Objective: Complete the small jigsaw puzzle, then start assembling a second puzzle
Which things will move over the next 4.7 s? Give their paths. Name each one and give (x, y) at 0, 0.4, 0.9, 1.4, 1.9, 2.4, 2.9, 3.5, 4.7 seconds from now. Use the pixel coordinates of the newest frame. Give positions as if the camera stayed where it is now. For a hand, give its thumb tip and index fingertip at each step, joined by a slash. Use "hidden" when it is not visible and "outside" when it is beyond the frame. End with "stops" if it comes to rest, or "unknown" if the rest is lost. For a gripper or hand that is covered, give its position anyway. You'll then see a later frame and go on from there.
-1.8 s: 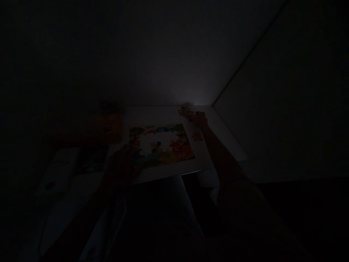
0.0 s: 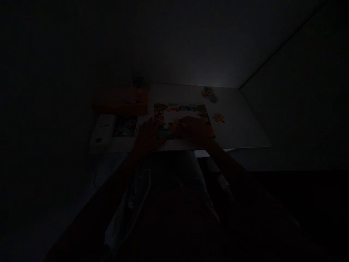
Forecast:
orange and red puzzle piece: (176, 126) (173, 126) (174, 118) (169, 115) stops
orange puzzle piece with dark markings: hidden hidden hidden hidden hidden hidden (205, 96) (204, 96) (210, 81)
right hand: (177, 129)/(176, 122) (176, 130)/(175, 125) (175, 122)/(174, 117) (171, 117)/(167, 114) (169, 122)/(165, 115) (194, 107)/(194, 102) (203, 97)/(209, 95) (200, 96)/(207, 95) (215, 95)/(222, 61)

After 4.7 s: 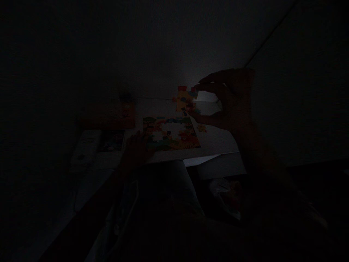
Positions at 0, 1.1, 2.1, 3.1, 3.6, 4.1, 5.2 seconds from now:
orange puzzle piece with dark markings: (186, 101) (167, 129) stops
blue puzzle piece: hidden (193, 109) (193, 109) (194, 110) (182, 124) (179, 131) (176, 133)
right hand: (189, 113)/(192, 88) (166, 138)/(162, 131) (175, 128)/(173, 121) (192, 115)/(194, 109) (181, 131)/(177, 121) (180, 137)/(172, 127) (180, 139)/(176, 131)

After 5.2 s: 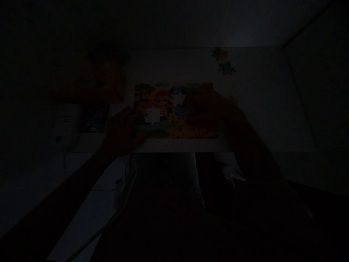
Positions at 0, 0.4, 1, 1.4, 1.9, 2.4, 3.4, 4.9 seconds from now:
blue puzzle piece: (181, 111) (182, 99) (181, 98) (180, 98) stops
blue and green puzzle piece: (226, 68) (226, 68) (226, 68) (226, 68) (221, 69) (222, 70) (190, 105) (190, 100)
right hand: (186, 120)/(182, 107) (184, 108)/(186, 94) (183, 107)/(180, 92) (182, 106)/(179, 98) (207, 77)/(212, 68) (217, 74)/(225, 73) (187, 116)/(188, 105) (210, 63)/(220, 56)

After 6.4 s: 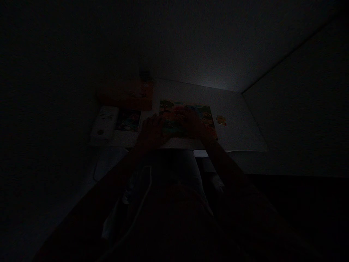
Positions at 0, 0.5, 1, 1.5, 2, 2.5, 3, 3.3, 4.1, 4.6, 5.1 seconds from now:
yellow-orange puzzle piece: (221, 120) (221, 120) (221, 120) (222, 121) (221, 120) (221, 120) (193, 122) (192, 124) (192, 123) hidden hidden
right hand: (177, 118)/(172, 114) (171, 133)/(169, 123) (172, 133)/(170, 124) (218, 123)/(224, 118) (218, 122)/(224, 117) (216, 122)/(221, 116) (190, 128)/(192, 118) (189, 134)/(189, 123) (185, 135)/(185, 124) (179, 122)/(184, 112) (169, 121)/(173, 110)

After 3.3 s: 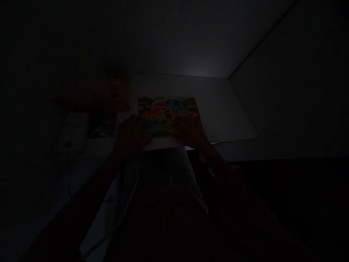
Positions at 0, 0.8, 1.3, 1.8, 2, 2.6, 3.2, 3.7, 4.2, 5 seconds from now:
right hand: (174, 131)/(173, 119) (169, 133)/(169, 121) (161, 119)/(167, 107) (151, 120)/(155, 106) (151, 120)/(155, 106) (183, 116)/(189, 104) (187, 119)/(193, 108) (188, 119)/(192, 108) (190, 118)/(200, 104) (187, 120)/(194, 106)

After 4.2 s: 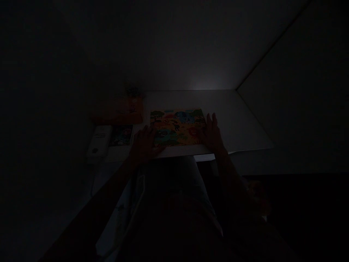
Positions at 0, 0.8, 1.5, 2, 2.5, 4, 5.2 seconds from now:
colorful animal jigsaw puzzle: (178, 127) (178, 127) (178, 127) (178, 127) (177, 127) (197, 120) (223, 101)
orange and red puzzle piece: (166, 122) (166, 122) (166, 122) (166, 122) (166, 122) (186, 114) (211, 97)
orange puzzle piece with dark markings: (174, 122) (174, 122) (174, 122) (174, 122) (174, 122) (193, 115) (217, 98)
blue puzzle piece: (182, 119) (182, 119) (182, 119) (182, 119) (182, 119) (201, 112) (226, 95)
blue and green puzzle piece: (190, 119) (190, 119) (190, 119) (190, 119) (190, 119) (209, 114) (233, 96)
teal and orange puzzle piece: (165, 130) (165, 130) (165, 130) (165, 130) (165, 130) (185, 123) (211, 104)
yellow-orange puzzle piece: (183, 130) (183, 130) (183, 130) (183, 130) (183, 130) (203, 121) hidden
right hand: (197, 128)/(208, 115) (195, 130)/(201, 117) (194, 132)/(198, 119) (193, 134)/(199, 120) unknown

